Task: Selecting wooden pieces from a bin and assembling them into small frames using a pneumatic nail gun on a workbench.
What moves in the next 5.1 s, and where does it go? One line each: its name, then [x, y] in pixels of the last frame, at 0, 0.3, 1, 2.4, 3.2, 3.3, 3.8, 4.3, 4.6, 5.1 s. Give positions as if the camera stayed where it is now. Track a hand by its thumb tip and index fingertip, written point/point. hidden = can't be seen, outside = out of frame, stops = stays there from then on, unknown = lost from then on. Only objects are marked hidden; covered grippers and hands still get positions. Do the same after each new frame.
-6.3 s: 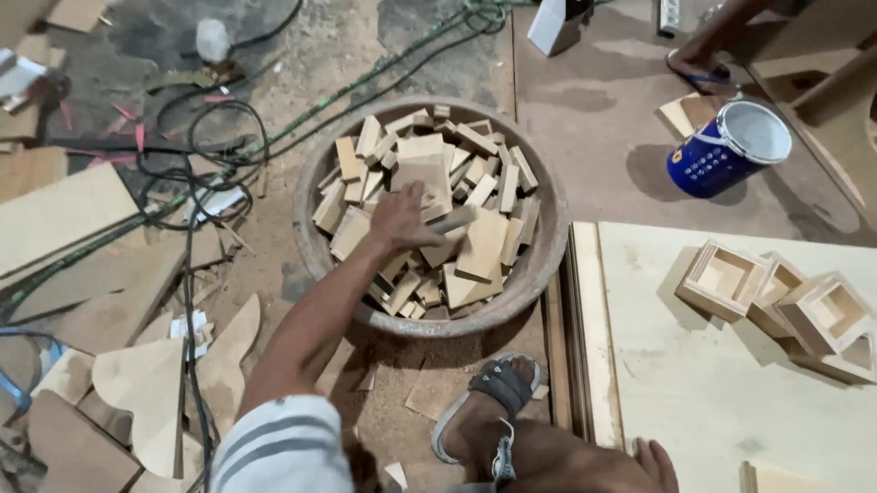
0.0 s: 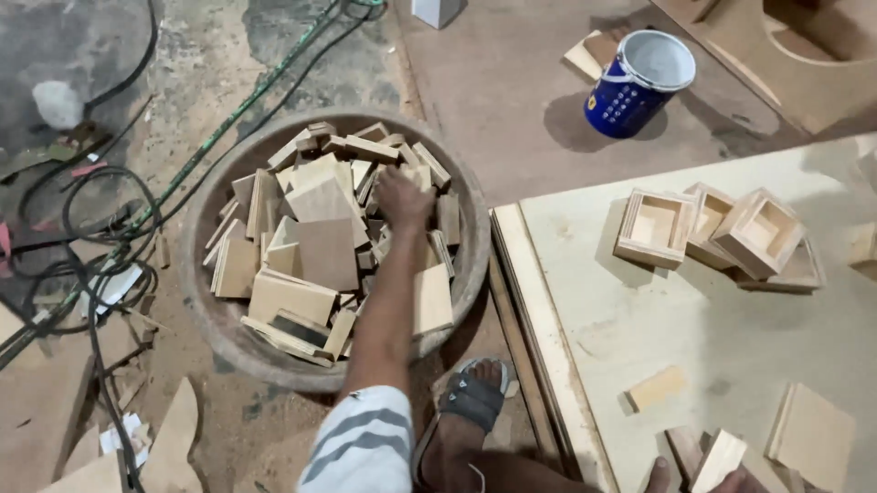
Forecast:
handful of plywood strips: hidden hidden hidden hidden hidden [374, 156] [657, 361] [649, 384] stops
left hand: [425, 181]/[390, 166] [421, 182]/[386, 165] [403, 186]/[401, 150] [377, 188]/[343, 169] [399, 188]/[368, 153] [397, 167]/[362, 147] [673, 393]/[648, 320] [343, 148]/[342, 97] [365, 158]/[320, 118] [368, 162]/[340, 161]

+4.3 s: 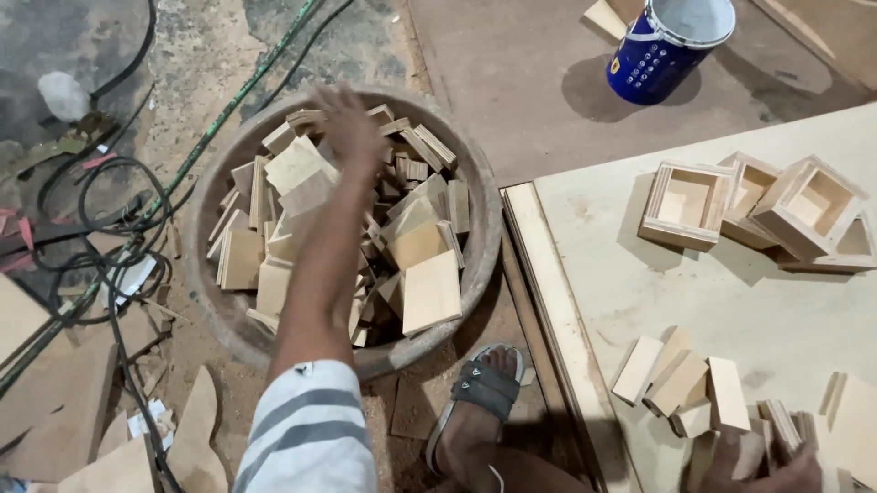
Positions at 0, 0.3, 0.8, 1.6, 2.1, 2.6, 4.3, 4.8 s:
handful of plywood strips: [674, 377] [674, 377] [674, 377] [720, 366] [717, 258] stops
left hand: [341, 135]/[337, 78] [368, 143]/[319, 103] [373, 147]/[343, 147] [732, 387]/[721, 327] outside/[709, 486] [644, 377]/[661, 378] unknown
right hand: [731, 423]/[805, 419] [708, 419]/[739, 426] [794, 480]/[871, 489] [789, 436]/[853, 462] [795, 420]/[875, 460] [744, 408]/[777, 423] [696, 440]/[737, 438] [702, 441]/[725, 437]

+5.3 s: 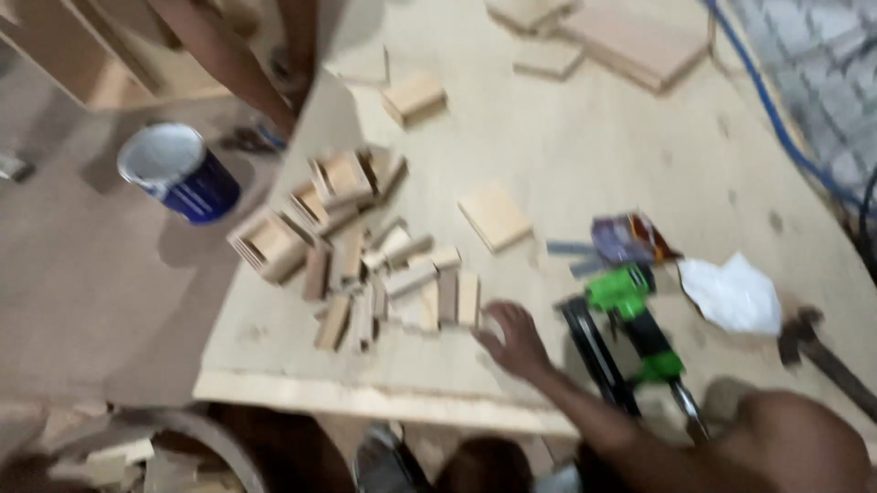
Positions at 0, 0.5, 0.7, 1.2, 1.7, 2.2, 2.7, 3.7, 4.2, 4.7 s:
green pneumatic nail gun: [623, 329] [631, 330] [627, 330] [633, 333] [737, 378] stops
white plastic glue bag: [733, 294] [733, 294] [733, 294] [733, 294] [733, 294] [735, 287] [764, 294] [706, 357] [711, 352] [769, 280]
brown plywood strip: hidden hidden [575, 343] [575, 343] [575, 343] [575, 343] [590, 357] [626, 389] [629, 391] [565, 349]
pale plywood strip: hidden [513, 335] [541, 335] stops
pale plywood strip: hidden hidden hidden [522, 324] [519, 322] [497, 321] stops
left hand: [121, 317]/[95, 287] [512, 383]/[526, 351] [521, 377]/[546, 321] [507, 350]/[497, 326] [506, 354]/[491, 334] [488, 356]/[489, 313] [592, 329]/[586, 319] [639, 390]/[647, 377] [643, 391]/[644, 381] [583, 348]/[581, 343]
right hand: [481, 337]/[486, 315] [634, 310]/[643, 294] [667, 324]/[674, 308] [657, 373]/[668, 338] [754, 351]/[767, 327] [736, 289]/[732, 273] [730, 300]/[718, 276] [707, 406]/[682, 362] [688, 396]/[693, 358] [740, 275]/[775, 273]

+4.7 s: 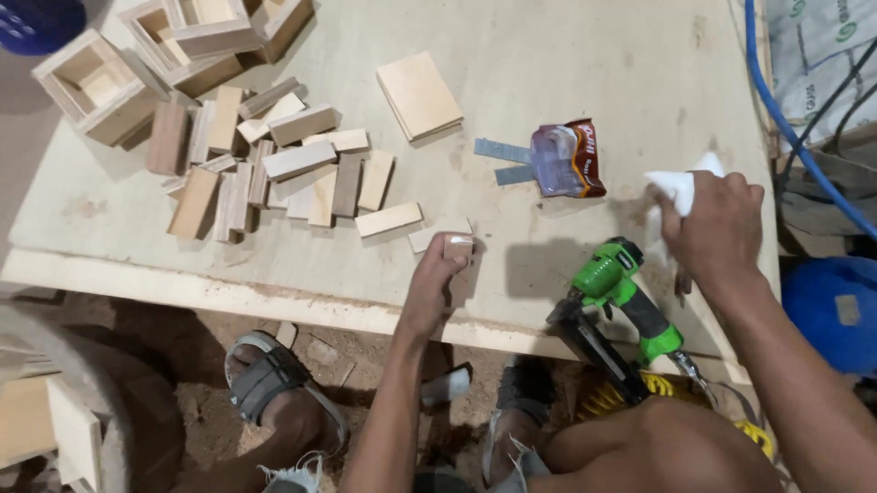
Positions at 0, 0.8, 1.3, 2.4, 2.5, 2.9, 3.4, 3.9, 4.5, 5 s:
brown plywood strip: [458, 255] [537, 246] [574, 246] [481, 266] [477, 264] [476, 275] [471, 278] [470, 279] hidden hidden
pale plywood strip: [430, 236] [451, 226] [463, 227] [468, 253] [465, 252] [466, 261] [465, 263] [465, 266] [473, 266] [475, 268]
left hand: [469, 255]/[472, 250] [456, 244]/[436, 204] [437, 212]/[489, 217] [485, 273]/[479, 235] [482, 275]/[475, 240] [483, 279]/[479, 246] [476, 281]/[474, 251] [475, 281]/[473, 254] [472, 287]/[455, 276] [476, 288]/[456, 274]
right hand: [653, 195]/[686, 197] [543, 257]/[525, 246] [588, 245]/[556, 227] [478, 276]/[481, 244] [473, 281]/[475, 249] [473, 282]/[471, 252] [470, 283]/[470, 254] [471, 283]/[470, 256] [472, 284]/[472, 256] [579, 269]/[594, 237]

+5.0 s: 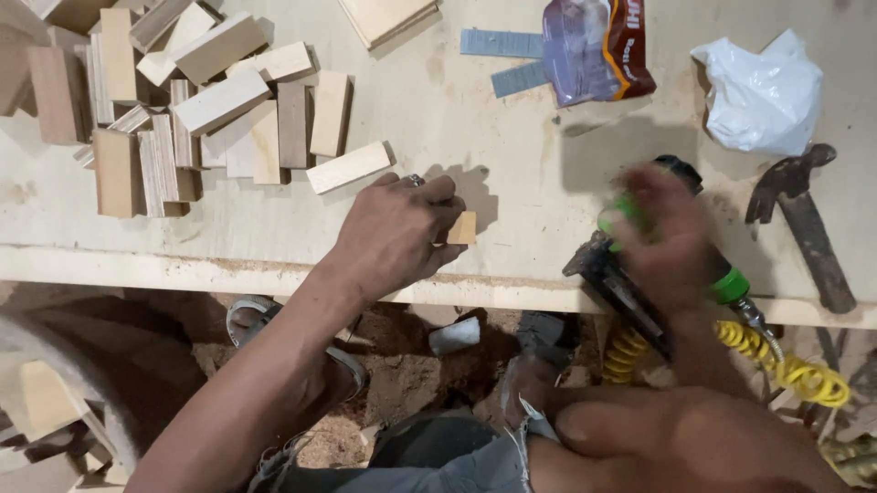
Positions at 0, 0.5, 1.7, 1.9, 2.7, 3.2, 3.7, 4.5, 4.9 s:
green pneumatic nail gun: [660, 253] [666, 265] [569, 187] [578, 179] [643, 151] [688, 199] [676, 205] stops
white plastic glue bag: [761, 95] [761, 95] [761, 95] [761, 95] [761, 95] [761, 95] [761, 95] [761, 95] [732, 80]
brown plywood strip: hidden hidden hidden hidden hidden [451, 209] [450, 174] stops
pale plywood strip: [460, 227] [466, 230] [476, 227] [476, 223] [426, 204] [381, 233] [405, 210] stops
left hand: [463, 254]/[436, 238] [457, 241]/[434, 239] [457, 213]/[441, 240] [449, 210]/[440, 237] [442, 232]/[442, 186] [383, 186]/[414, 192] [354, 217]/[402, 166] [336, 219]/[346, 160] [368, 180]/[351, 150]
right hand: [603, 216]/[627, 170] [668, 298]/[675, 271] [617, 254]/[607, 227] [622, 250]/[626, 229] [662, 223]/[634, 147] [689, 193]/[695, 205] [795, 142]/[798, 155] [549, 94]/[541, 69] [679, 100]/[750, 8]

